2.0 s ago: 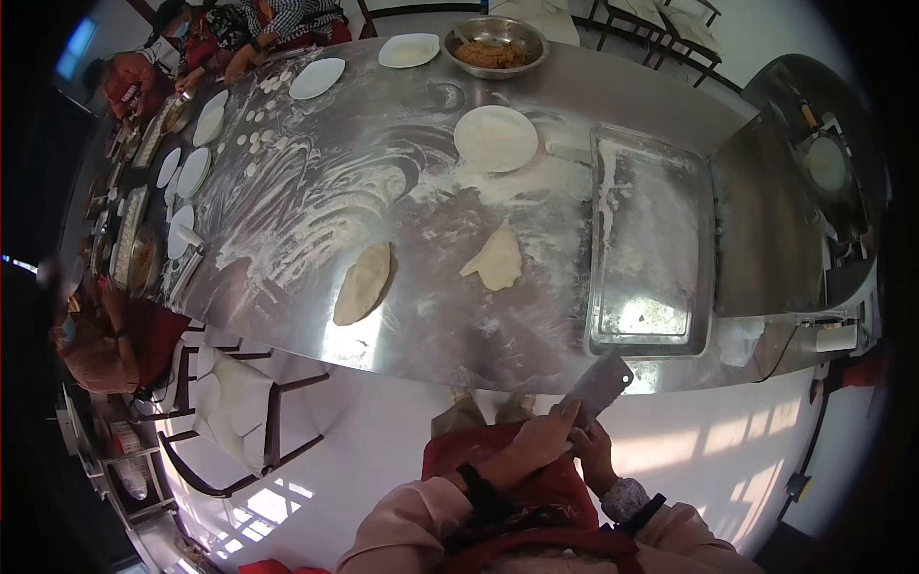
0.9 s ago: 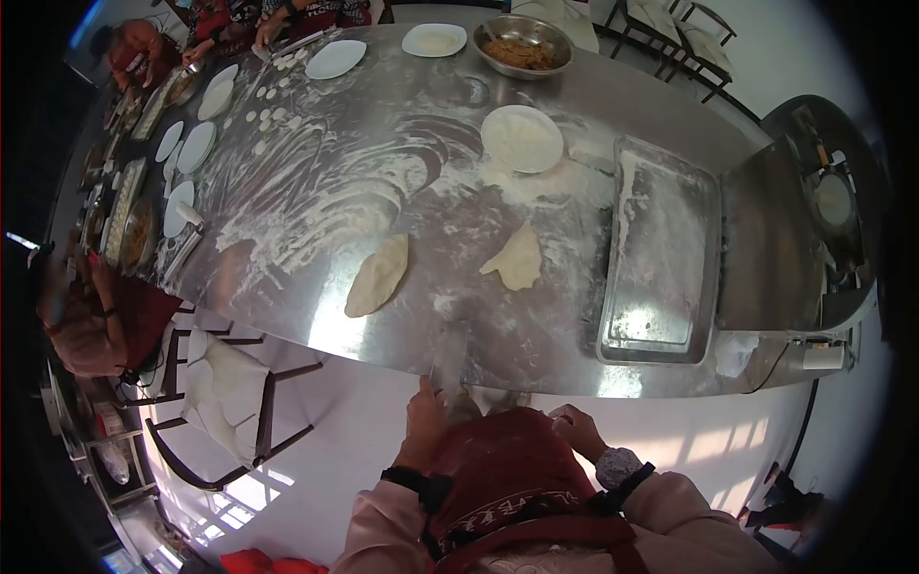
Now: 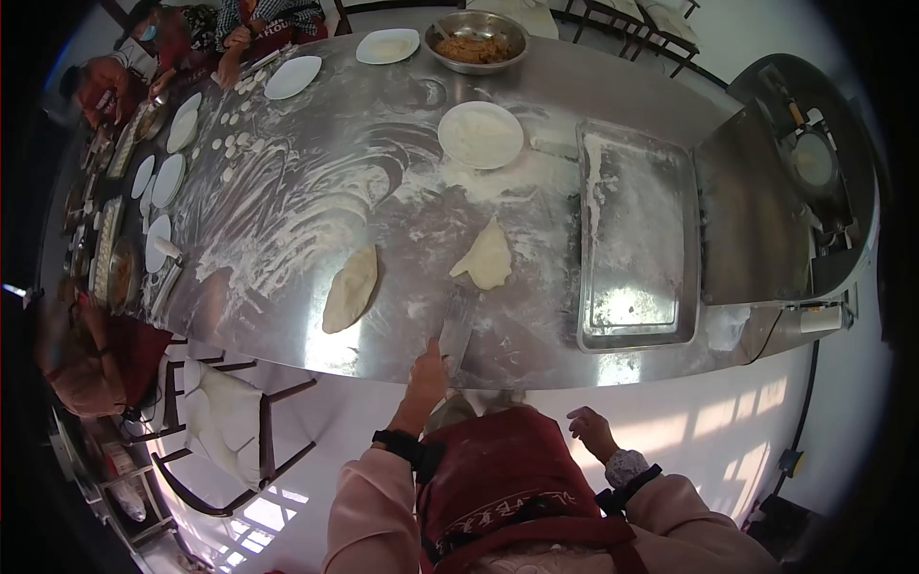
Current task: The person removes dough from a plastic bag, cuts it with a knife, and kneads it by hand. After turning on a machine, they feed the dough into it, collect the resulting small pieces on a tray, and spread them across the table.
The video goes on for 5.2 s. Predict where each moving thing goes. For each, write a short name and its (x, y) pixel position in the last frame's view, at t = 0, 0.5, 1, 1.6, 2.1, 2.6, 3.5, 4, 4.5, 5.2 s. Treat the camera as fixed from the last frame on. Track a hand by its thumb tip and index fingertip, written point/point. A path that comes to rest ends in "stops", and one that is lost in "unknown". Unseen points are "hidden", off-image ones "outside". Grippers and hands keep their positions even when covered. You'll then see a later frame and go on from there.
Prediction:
cleaver with black handle: (457, 327) (451, 325) (457, 324) (538, 335) stops
oval dough slab: (350, 288) (350, 288) (350, 288) (350, 288) (359, 283) (417, 316) (580, 387) (600, 454) (706, 419) (784, 466)
left hand: (445, 357)/(431, 343) (438, 355)/(425, 340) (445, 355)/(434, 346) (525, 359)/(523, 351) (374, 296)/(348, 266) (415, 346)/(420, 307) (598, 402)/(589, 380) (625, 477)/(608, 463) (728, 424)/(710, 413) (805, 467)/(795, 448)
right hand: (575, 422)/(569, 419) (583, 421)/(577, 418) (590, 424)/(585, 422) (597, 431)/(591, 429) (590, 440)/(585, 437) (593, 431)/(589, 425) (802, 328)/(800, 324) (808, 311)/(806, 311) (809, 310)/(812, 312) (804, 465)/(807, 443)

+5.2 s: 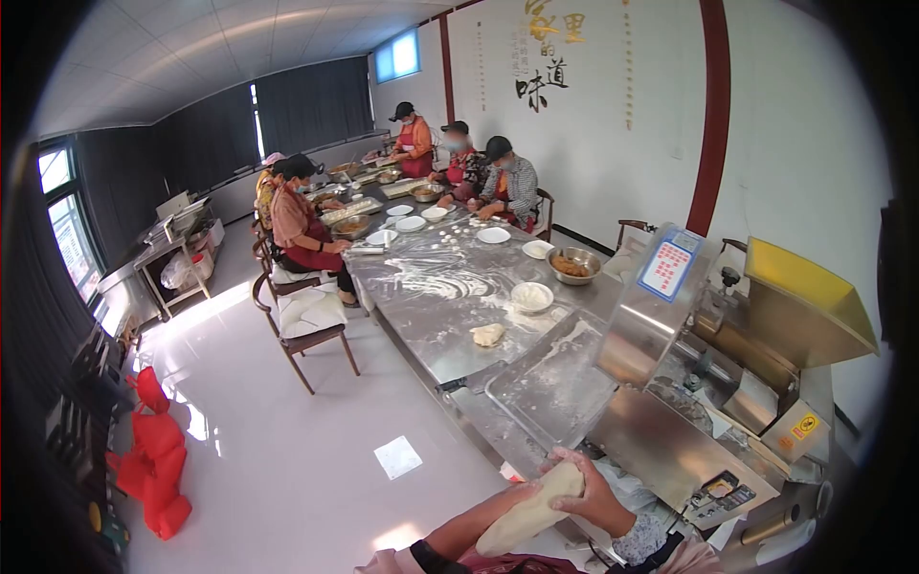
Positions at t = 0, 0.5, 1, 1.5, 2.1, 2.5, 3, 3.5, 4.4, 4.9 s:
oval dough slab: (533, 511) (417, 479) (414, 475) (765, 302) hidden hidden hidden hidden hidden hidden
rectangular metal tray: (554, 385) (554, 385) (554, 385) (554, 385) (554, 385) (554, 385) (554, 385) (554, 385) (583, 362) (584, 360)
left hand: (544, 483)/(556, 492) (406, 485)/(418, 467) (409, 481)/(423, 463) (463, 474)/(468, 440) (502, 456)/(502, 444) (445, 451)/(445, 443) (342, 393)/(345, 390) (358, 358)/(363, 358) (453, 322)/(459, 319) (479, 323)/(497, 316)
right hand: (549, 502)/(559, 454) (425, 470)/(446, 428) (405, 493)/(426, 439) (765, 319)/(799, 277) (701, 348)/(703, 311) (530, 468)/(519, 455) (431, 402)/(432, 395) (493, 411)/(491, 412) (513, 396)/(525, 393) (566, 382)/(580, 381)

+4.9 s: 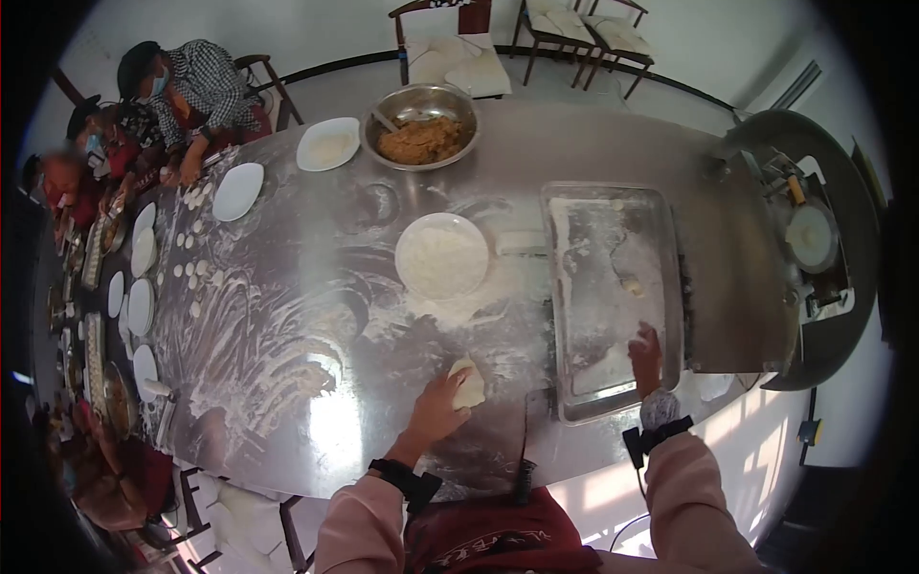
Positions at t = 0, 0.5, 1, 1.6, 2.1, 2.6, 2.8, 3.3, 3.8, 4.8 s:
irregular dough lump: (464, 385) (396, 336) (400, 362) (390, 349) (390, 367) (390, 379) (388, 381) (397, 420) (424, 474) (443, 395)
small dough scrap: (632, 286) (602, 297) (411, 363) hidden hidden hidden hidden hidden hidden hidden
left hand: (466, 412)/(467, 370) (391, 355)/(378, 329) (402, 375)/(395, 349) (392, 359)/(380, 328) (390, 372)/(387, 353) (395, 396)/(396, 373) (398, 398)/(397, 376) (416, 449)/(412, 426) (430, 499)/(425, 473) (457, 401)/(452, 383)
right hand: (631, 343)/(640, 325) (598, 299)/(607, 286) (410, 376)/(408, 352) (405, 346)/(398, 324) (417, 359)/(418, 333) (417, 392)/(410, 368) (407, 383)/(402, 345) (432, 442)/(419, 416) (452, 483)/(438, 472) (462, 394)/(470, 368)

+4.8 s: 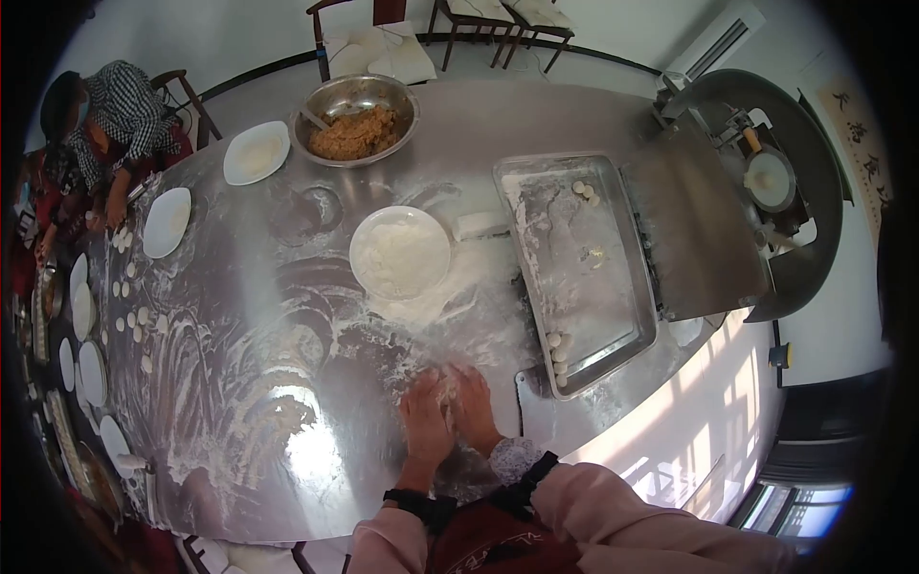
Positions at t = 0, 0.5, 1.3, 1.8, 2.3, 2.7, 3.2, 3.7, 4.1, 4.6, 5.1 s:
irregular dough lump: (449, 402) (497, 371) (580, 297) (580, 297) (502, 349) (492, 352) (495, 363) (492, 369) (492, 369) (492, 369) (477, 365)
clump of small dough pieces: (584, 191) (584, 191) (584, 191) (584, 191) (590, 195) (573, 278) (562, 296) (583, 337) (591, 336) (575, 335) hidden
left hand: (453, 403)/(443, 385) (458, 375)/(467, 349) (586, 186)/(592, 170) (563, 334)/(577, 313) (477, 394)/(465, 356) (477, 386)/(465, 353) (483, 382)/(472, 355) (584, 341)/(584, 318) (590, 324)/(587, 318) (591, 331)/(582, 315) (506, 350)/(496, 319)
right hand: (456, 394)/(458, 365) (521, 398)/(520, 373) (604, 384)/(599, 384) (617, 320)/(632, 296) (588, 201)/(602, 178) (587, 271)/(591, 254) (570, 302)/(575, 281) (602, 328)/(595, 321) (612, 326)/(605, 323) (613, 335)/(609, 327) (596, 275)/(614, 257)

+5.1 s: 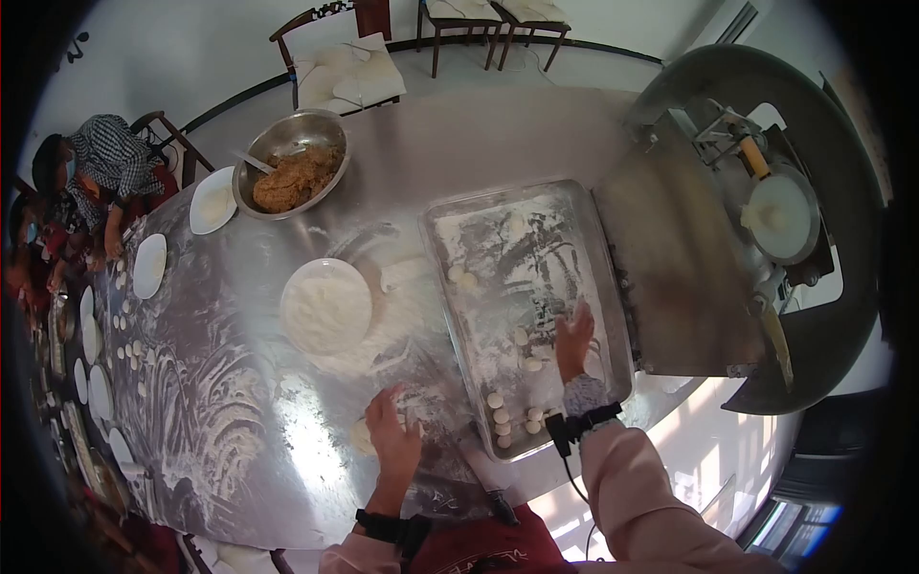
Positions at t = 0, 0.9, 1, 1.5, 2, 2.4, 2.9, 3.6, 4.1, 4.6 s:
irregular dough lump: (376, 433) (391, 431) (391, 430) (397, 429) (397, 445) (376, 445) (350, 451) (374, 471) (481, 567) outside
left hand: (416, 417)/(404, 387) (391, 444)/(382, 420) (391, 444)/(384, 419) (407, 447)/(392, 417) (402, 462)/(389, 436) (391, 460)/(382, 433) (368, 458)/(361, 429) (380, 472)/(366, 445) (476, 537)/(483, 525) outside/(678, 553)
right hand: (558, 320)/(581, 299) (523, 298)/(525, 279) (509, 326)/(505, 304) (497, 354)/(489, 323) (530, 361)/(535, 332) (399, 452)/(393, 427) (375, 434)/(375, 419) (398, 469)/(391, 444) (497, 540)/(500, 510) outside/(712, 543)

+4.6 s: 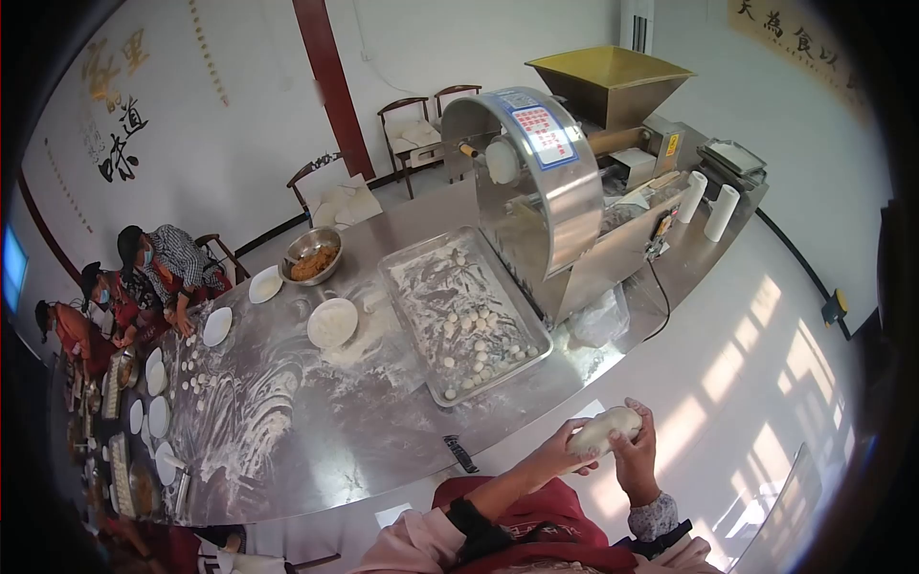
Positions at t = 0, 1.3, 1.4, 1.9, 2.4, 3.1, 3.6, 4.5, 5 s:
irregular dough lump: (603, 432) (599, 83) hidden hidden hidden hidden hidden hidden hidden
left hand: (594, 446)/(593, 428) (507, 359)/(496, 341) (491, 364)/(483, 350) (349, 338)/(342, 330) (352, 327)/(349, 318) (474, 351)/(484, 336) (458, 326)/(467, 309) (458, 315)/(460, 296) (445, 335)/(446, 312)
right hand: (609, 433)/(622, 403) (632, 48)/(641, 34) (650, 77)/(652, 61) (607, 381)/(605, 376) (553, 418)/(560, 414) (562, 452)/(567, 451) (567, 454)/(570, 453) (596, 470)/(597, 469) (556, 435)/(558, 434)

